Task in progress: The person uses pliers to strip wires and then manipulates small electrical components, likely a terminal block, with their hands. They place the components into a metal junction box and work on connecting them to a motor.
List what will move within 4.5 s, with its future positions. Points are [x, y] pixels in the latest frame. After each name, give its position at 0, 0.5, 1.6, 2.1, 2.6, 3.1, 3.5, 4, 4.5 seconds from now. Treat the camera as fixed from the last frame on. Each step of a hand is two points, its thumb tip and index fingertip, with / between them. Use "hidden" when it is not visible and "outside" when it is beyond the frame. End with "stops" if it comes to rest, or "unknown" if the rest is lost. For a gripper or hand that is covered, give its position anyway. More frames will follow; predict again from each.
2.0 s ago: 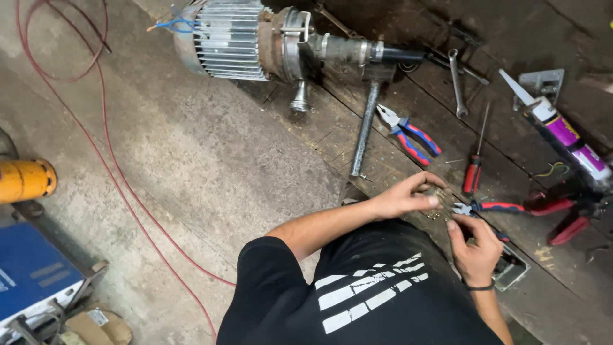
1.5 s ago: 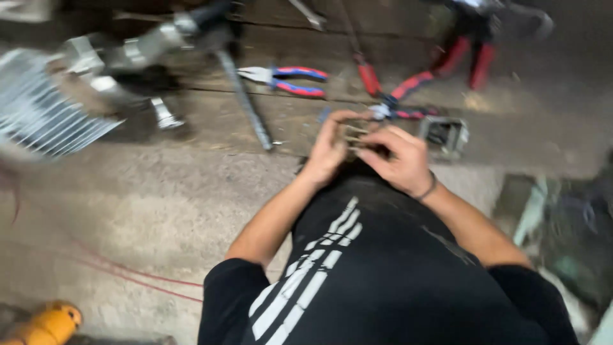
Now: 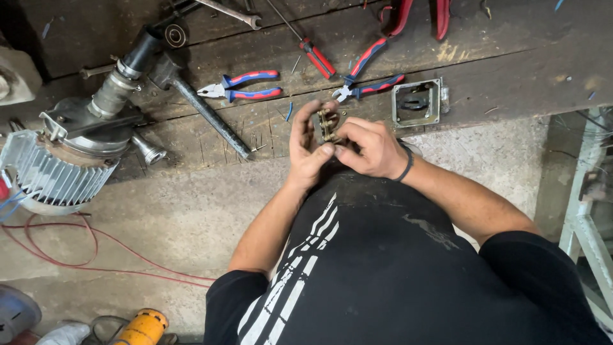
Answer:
small terminal block with brass studs: [323, 127] [326, 134] [318, 167] [331, 165] [323, 128] [309, 137] [298, 132] [299, 128] [323, 132]
open square metal junction box: [417, 103] [417, 103] [417, 103] [417, 103] [417, 103] [413, 99] [413, 97] [401, 102] [397, 111]
left hand: [333, 151]/[317, 103] [338, 159]/[321, 116] [333, 191]/[309, 157] [349, 182]/[319, 152] [312, 135]/[326, 114] [291, 141]/[325, 123] [280, 135]/[311, 116] [274, 122]/[313, 123] [314, 123]/[328, 110]
right hand: [334, 147]/[337, 141] [338, 152]/[342, 150] [341, 166]/[341, 156] [362, 169]/[360, 167] [473, 46]/[474, 44] [406, 119]/[410, 76] [419, 125]/[407, 76] [387, 132]/[404, 74] [390, 136]/[391, 92]

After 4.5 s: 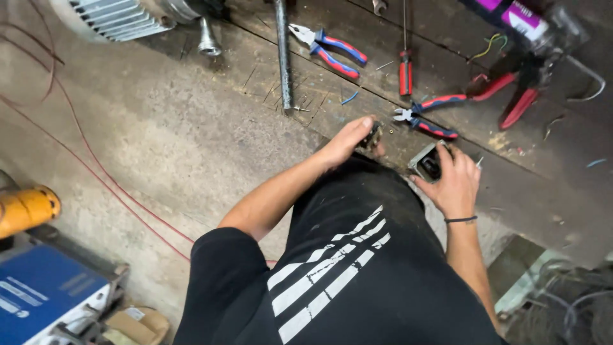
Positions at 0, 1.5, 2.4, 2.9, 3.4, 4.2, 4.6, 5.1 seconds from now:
small terminal block with brass studs: [371, 137] [210, 150] [37, 15] outside outside outside outside outside
open square metal junction box: [430, 163] [237, 91] [225, 60] [216, 52] [246, 79] [162, 31] [196, 42] [245, 70]
left hand: [374, 125]/[385, 124] [200, 134]/[216, 135] outside/[50, 2] outside outside outside outside outside
right hand: [414, 178]/[439, 145] [233, 114]/[228, 75] [223, 82]/[226, 34] [209, 52]/[241, 39] [259, 73]/[268, 72] [179, 35]/[187, 52] [212, 49]/[218, 67] [261, 81]/[265, 86]

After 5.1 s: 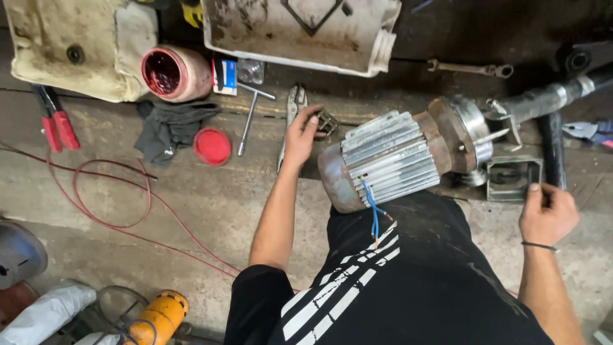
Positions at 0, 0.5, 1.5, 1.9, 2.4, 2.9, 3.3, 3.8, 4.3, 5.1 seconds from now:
square metal base plate: hidden hidden hidden hidden outside outside outside outside [535, 232] [501, 238]
dirty white plastic tray: [299, 31] [299, 31] outside outside outside stops
left hand: [316, 118]/[321, 107] [341, 84]/[318, 55] [343, 98]/[344, 91] [339, 79]/[337, 65] [319, 158]/[317, 147] [366, 210]/[356, 200] [485, 211]/[479, 194] outside [523, 218]/[528, 197] [496, 227]/[494, 195]
right hand: [536, 184]/[539, 187] [521, 184]/[527, 184] [522, 182]/[525, 179] [552, 183]/[557, 180] outside outside outside outside [525, 265]/[537, 215] [499, 280]/[503, 230]

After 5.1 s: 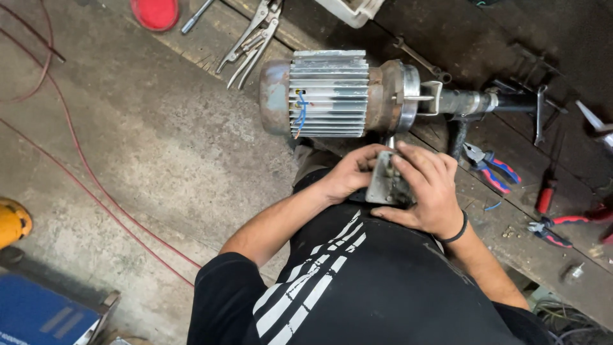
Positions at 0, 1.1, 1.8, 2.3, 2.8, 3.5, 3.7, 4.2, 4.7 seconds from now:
square metal base plate: [388, 179] [384, 155] [392, 166] [391, 167] [388, 157] [386, 144] [389, 151] [387, 171] [391, 173]
left hand: [387, 176]/[397, 151] [380, 163]/[378, 125] [381, 168]/[381, 144] [383, 170]/[380, 147] [378, 164]/[363, 138] [367, 155]/[370, 140] [379, 160]/[379, 143] [379, 175]/[386, 163] [382, 175]/[388, 164]
right hand: [372, 210]/[394, 155] [391, 183]/[419, 156] [404, 184]/[409, 183] [396, 191]/[406, 177] [379, 188]/[403, 137] [394, 183]/[399, 124] [390, 189]/[400, 136] [392, 167]/[399, 156] [397, 163]/[402, 158]

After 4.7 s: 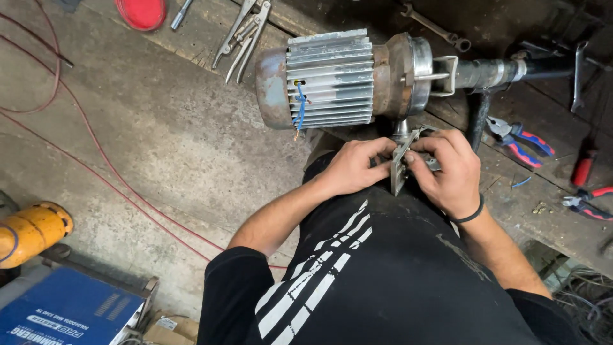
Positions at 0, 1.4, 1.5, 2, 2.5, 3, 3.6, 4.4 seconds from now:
square metal base plate: [403, 161] [420, 169] stops
left hand: [394, 164]/[399, 150] [424, 178]/[413, 165] [427, 177]/[415, 164] [426, 176]/[414, 164] [428, 174]/[415, 163] [425, 171]/[413, 164] [423, 174]/[413, 162] [420, 173]/[411, 164]
right hand: [409, 150]/[415, 143] [426, 154]/[433, 153] [428, 155]/[434, 152] [428, 154]/[437, 146] [427, 153]/[436, 144] [428, 152]/[434, 148] [423, 162]/[434, 146] [428, 155]/[433, 149]

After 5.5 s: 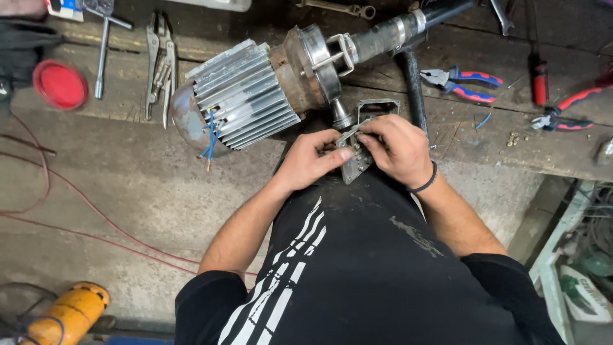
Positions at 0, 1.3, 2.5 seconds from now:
square metal base plate: [354, 154] [430, 171] [245, 180]
left hand: [349, 152]/[346, 148] [426, 172]/[417, 163] [212, 216]/[228, 168]
right hand: [363, 133]/[362, 129] [467, 125]/[468, 117] outside

